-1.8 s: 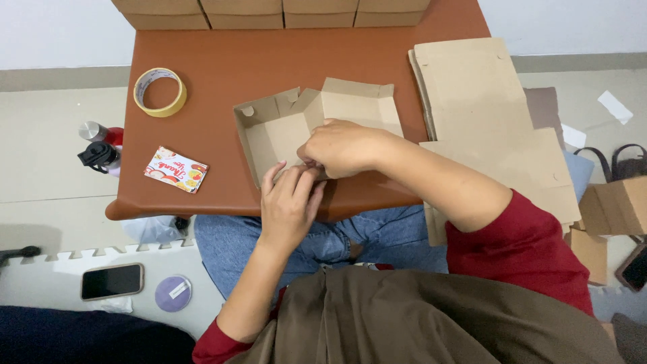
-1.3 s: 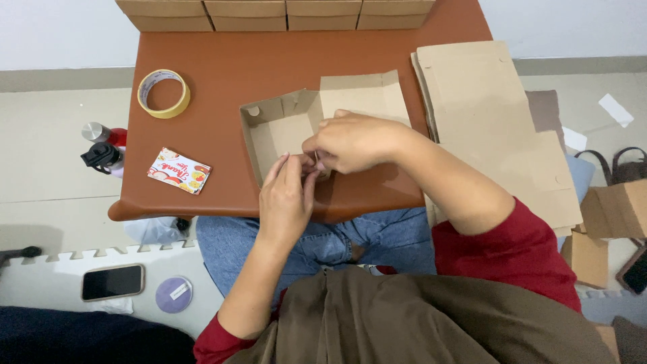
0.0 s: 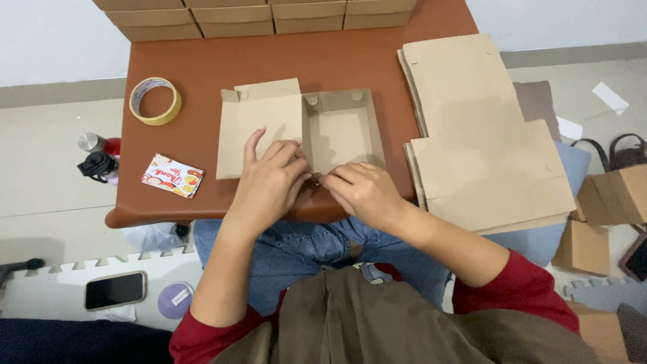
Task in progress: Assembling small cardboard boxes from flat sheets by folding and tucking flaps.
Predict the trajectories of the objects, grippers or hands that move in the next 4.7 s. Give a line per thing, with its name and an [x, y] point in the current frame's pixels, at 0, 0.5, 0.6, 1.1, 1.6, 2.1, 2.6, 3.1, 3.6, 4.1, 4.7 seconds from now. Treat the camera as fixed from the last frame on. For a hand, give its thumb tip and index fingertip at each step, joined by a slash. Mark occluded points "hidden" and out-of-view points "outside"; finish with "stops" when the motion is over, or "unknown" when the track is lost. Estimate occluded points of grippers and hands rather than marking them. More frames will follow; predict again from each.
small kraft cardboard box with hinged lid: [302, 133] [310, 134] [311, 134] [313, 135] [312, 134] [309, 135] [307, 141] [304, 140] [312, 140] [313, 138] [315, 136]
left hand: [307, 171]/[302, 174] [324, 172]/[322, 172] [326, 174]/[323, 173] [326, 172]/[325, 173] [327, 175]/[329, 171] [322, 194]/[324, 174] [280, 205]/[290, 164] [263, 208]/[267, 203] [291, 206]/[284, 206] [297, 205]/[290, 198] [304, 207]/[290, 205]
right hand: [327, 178]/[330, 183] [335, 194]/[338, 199] [337, 193]/[339, 198] [339, 187]/[342, 195] [339, 177]/[342, 187] [349, 174]/[349, 182] [345, 179]/[342, 175] [354, 181]/[336, 166] [308, 200]/[307, 207] [307, 199]/[305, 207] [310, 195]/[307, 203]

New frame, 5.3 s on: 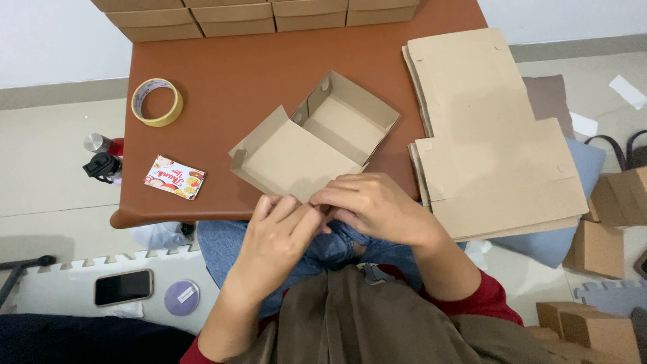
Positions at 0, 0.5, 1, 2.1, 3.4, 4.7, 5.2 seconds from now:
small kraft cardboard box with hinged lid: [313, 142] [331, 162] [346, 137] [353, 132] [334, 120] [294, 99] [294, 99]
colorful Thank You card: [175, 177] [175, 177] [175, 177] [175, 177] [175, 177] [161, 172] [164, 172]
left hand: [330, 215]/[314, 228] [256, 221]/[272, 195] [342, 200]/[341, 198] [368, 201]/[366, 210] [317, 206]/[316, 199] [161, 190]/[161, 175] [169, 193]/[147, 173]
right hand: [330, 205]/[323, 205] [373, 214]/[373, 226] [385, 218]/[378, 192] [383, 203]/[380, 200] [413, 87]/[410, 90] [185, 194]/[176, 178] [194, 183]/[192, 183]

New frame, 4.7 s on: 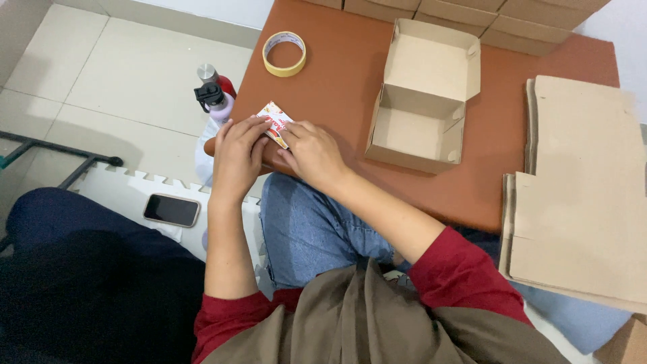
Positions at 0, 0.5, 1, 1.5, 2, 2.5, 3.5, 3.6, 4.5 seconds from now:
small kraft cardboard box with hinged lid: [425, 98] [425, 98] [425, 98] [425, 98] [425, 98] [425, 98] [429, 104] [428, 105] [428, 135]
colorful Thank You card: [275, 123] [275, 125] [273, 125] [272, 118] [390, 82] [412, 136] [410, 142] [410, 142] hidden
left hand: [266, 140]/[271, 126] [271, 145]/[263, 120] [266, 150]/[250, 137] [272, 145]/[271, 128] [355, 94]/[350, 53] [385, 129]/[397, 110] [388, 70]/[374, 79] [383, 76]/[377, 84] [375, 114]/[394, 93]
right hand: [283, 151]/[281, 134] [290, 145]/[287, 144] [287, 147]/[287, 149] [282, 146]/[279, 145] [409, 72]/[420, 59] [428, 141]/[424, 132] [475, 89]/[476, 90] [476, 97]/[466, 95] [477, 133]/[468, 115]

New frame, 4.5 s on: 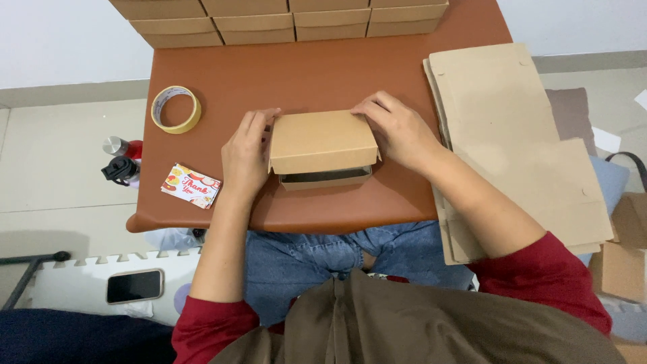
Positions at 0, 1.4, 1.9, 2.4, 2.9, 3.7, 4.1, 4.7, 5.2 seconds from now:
small kraft cardboard box with hinged lid: [322, 147] [332, 140] [521, 26] outside outside [518, 31] hidden hidden hidden
flat die-cut cardboard sheet: [502, 148] [502, 148] [502, 148] [502, 148] [502, 148] [511, 156] [512, 158] [520, 162] [524, 162]
left hand: [273, 137]/[280, 114] [291, 180]/[285, 158] [451, 66]/[457, 42] [453, 23]/[459, 8] [444, 13]/outside [483, 214]/[487, 199] [472, 264]/[487, 220] [473, 244]/[475, 233] [507, 206]/[505, 202]
right hand: [374, 125]/[357, 113] [373, 174]/[367, 162] [542, 70]/[544, 52] [535, 22]/[538, 3] [528, 14]/outside [550, 189]/[549, 165] [506, 259]/[509, 233] [512, 260]/[510, 236] [574, 216]/[559, 206]

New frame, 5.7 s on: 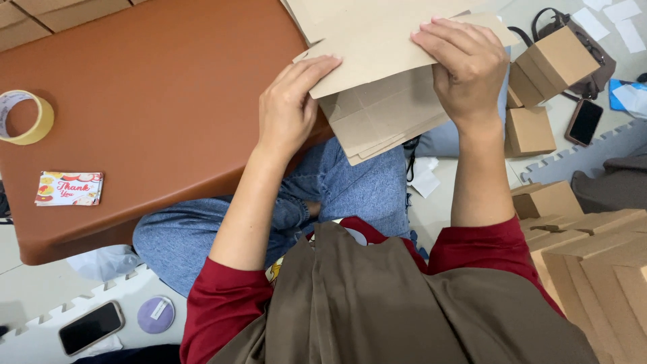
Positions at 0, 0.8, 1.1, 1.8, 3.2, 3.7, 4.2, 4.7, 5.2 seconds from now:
flat die-cut cardboard sheet: [389, 35] [359, 56] [355, 56] [365, 51] [384, 43] [364, 45] [355, 47] [319, 69] [310, 75]
left hand: [305, 89]/[335, 58] [271, 134]/[289, 100] [286, 140]/[298, 115] [297, 117]/[320, 102] [289, 83]/[303, 66] [282, 96]/[299, 75] [282, 95]/[294, 75] [241, 135]/[261, 109] [243, 148]/[249, 131]
right hand: [430, 39]/[413, 35] [407, 66]/[394, 69] [421, 84]/[400, 75] [431, 90]/[413, 72] [463, 73]/[474, 61] [457, 56]/[455, 50] [453, 39]/[451, 18] [365, 35]/[357, 19] [353, 24]/outside

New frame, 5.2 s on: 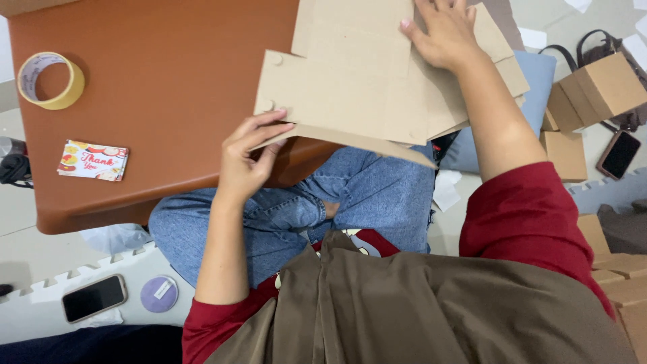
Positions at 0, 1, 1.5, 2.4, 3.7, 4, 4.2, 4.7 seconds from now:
flat die-cut cardboard sheet: [351, 71] [360, 57] [325, 66] [197, 74] [194, 89] [201, 85] [206, 83] [226, 82]
left hand: [281, 142]/[292, 126] [282, 143]/[300, 125] [237, 180]/[263, 147] [172, 150]/[142, 131] [129, 141]/[36, 107] [213, 146]/[162, 113] [212, 136]/[161, 110] [175, 76]/[121, 43]
right hand: [407, 24]/outside outside outside [275, 121]/[254, 103] [279, 149]/[260, 137] [243, 129]/[235, 90] [236, 135]/[233, 110] [236, 137]/[236, 110]

